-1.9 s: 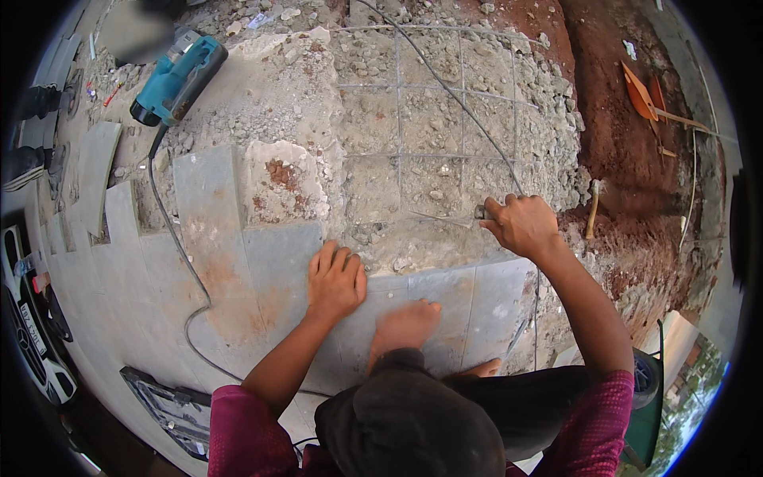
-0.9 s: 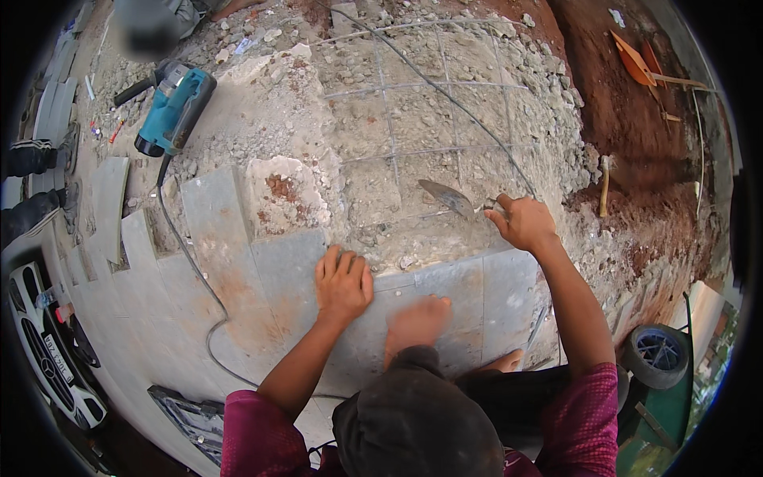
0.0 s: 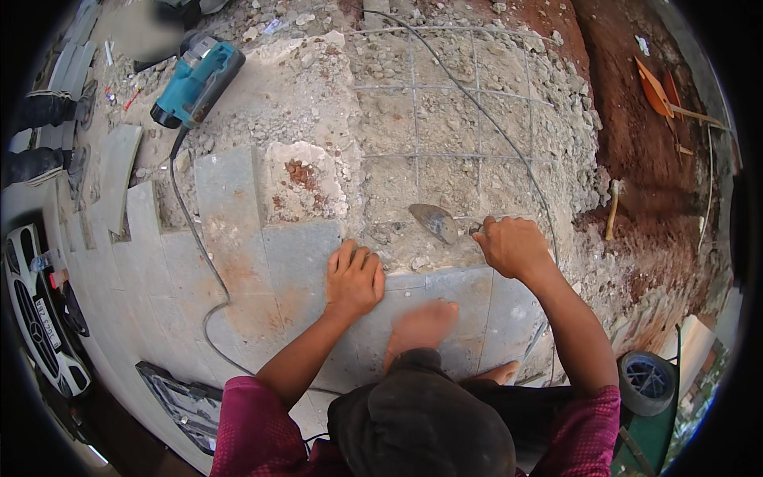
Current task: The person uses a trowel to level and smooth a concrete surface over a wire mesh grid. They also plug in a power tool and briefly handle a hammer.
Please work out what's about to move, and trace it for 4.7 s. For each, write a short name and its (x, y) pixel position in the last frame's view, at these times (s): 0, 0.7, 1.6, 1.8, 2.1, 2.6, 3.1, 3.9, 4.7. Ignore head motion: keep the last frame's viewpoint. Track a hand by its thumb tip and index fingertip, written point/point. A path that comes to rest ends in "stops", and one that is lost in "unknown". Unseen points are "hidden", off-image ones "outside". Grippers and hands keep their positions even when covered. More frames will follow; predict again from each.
pointed metal trowel with wooden handle: (457, 229) (463, 230) (491, 215) (522, 231) (557, 244) (525, 251) (566, 199) (572, 191) (438, 211)
left hand: (379, 266)/(375, 259) (382, 267)/(380, 259) (391, 237)/(391, 224) (383, 226)/(380, 214) (396, 231)/(387, 216) (451, 265)/(432, 242) (517, 307)/(519, 281) (566, 322)/(551, 294) (359, 246)/(344, 224)
right hand: (477, 232)/(495, 230) (484, 242)/(500, 246) (514, 246)/(519, 226) (552, 272)/(557, 247) (565, 288)/(570, 269) (543, 289)/(548, 274) (580, 216)/(563, 252) (596, 205)/(571, 238) (467, 215)/(478, 203)

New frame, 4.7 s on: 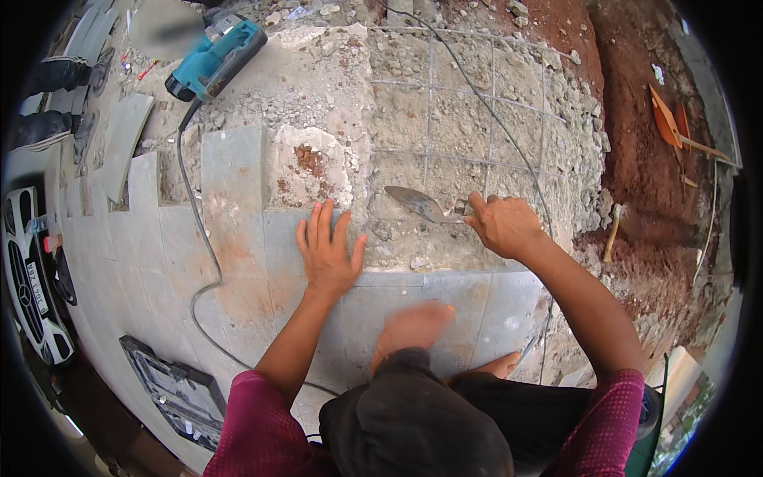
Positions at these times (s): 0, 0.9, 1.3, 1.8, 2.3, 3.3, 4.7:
pointed metal trowel with wooden handle: (444, 212) (416, 209) (420, 203) (413, 202) (427, 222) (408, 208) (408, 203)
left hand: (360, 238)/(348, 214) (363, 240)/(349, 217) (363, 240)/(350, 218) (363, 239)/(351, 217) (362, 240)/(351, 220) (364, 240)/(353, 220) (424, 202)/(436, 218)
right hand: (472, 219)/(484, 209) (436, 221)/(451, 224) (433, 217)/(447, 225) (426, 215)/(441, 222) (443, 246)/(449, 237) (417, 231)/(422, 228) (436, 227)/(432, 218)

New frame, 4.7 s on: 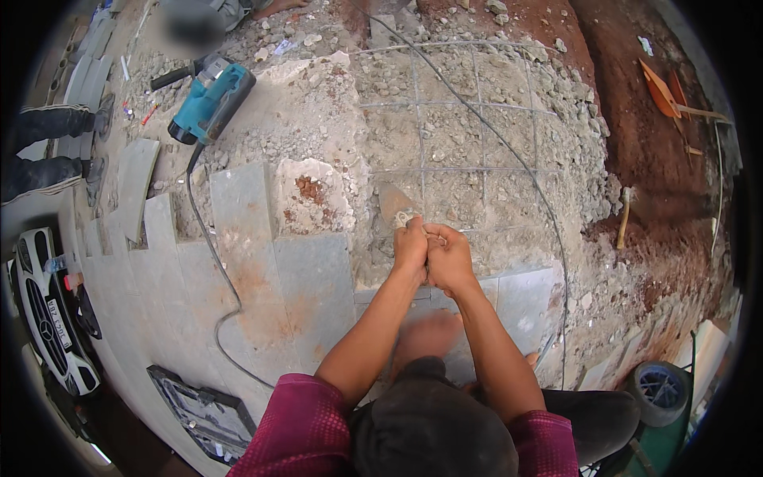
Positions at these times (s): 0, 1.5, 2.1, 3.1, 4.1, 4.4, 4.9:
pointed metal trowel with wooden handle: (407, 221) (409, 219) (399, 224) (402, 190) (408, 223) (414, 218) (510, 226)
left hand: (422, 217)/(436, 231) (417, 217)/(422, 239) (410, 211)/(416, 234) (348, 253)/(326, 233) (354, 253)/(330, 231) stops
right hand: (434, 240)/(430, 232) (425, 245)/(422, 239) (423, 238)/(418, 233) (409, 222)/(412, 219) (421, 246)/(421, 254) (418, 243)/(414, 252) (528, 259)/(535, 244)

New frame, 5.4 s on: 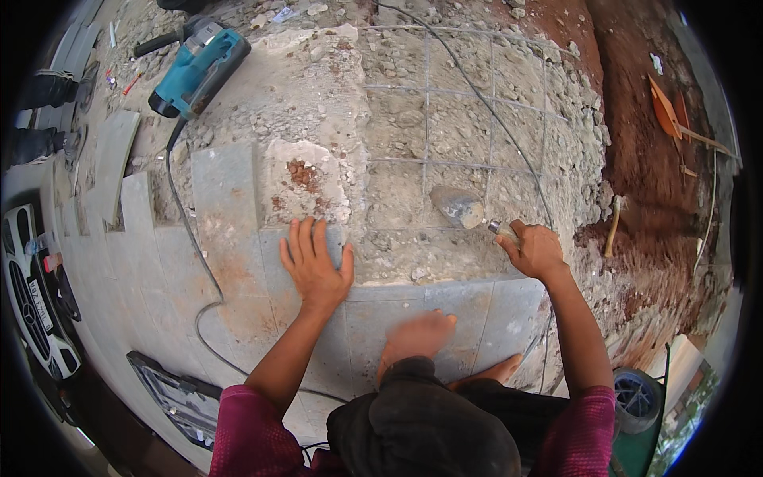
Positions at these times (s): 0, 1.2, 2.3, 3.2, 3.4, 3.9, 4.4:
pointed metal trowel with wooden handle: (482, 221) (482, 222) (506, 209) (507, 207) (465, 209) (463, 217) (517, 215)
right hand: (508, 243)/(520, 229) (505, 223)/(523, 226) (529, 222)/(541, 213) (516, 222)/(530, 221) (484, 219)/(500, 217) (480, 227)/(495, 224) (538, 228)/(551, 220)

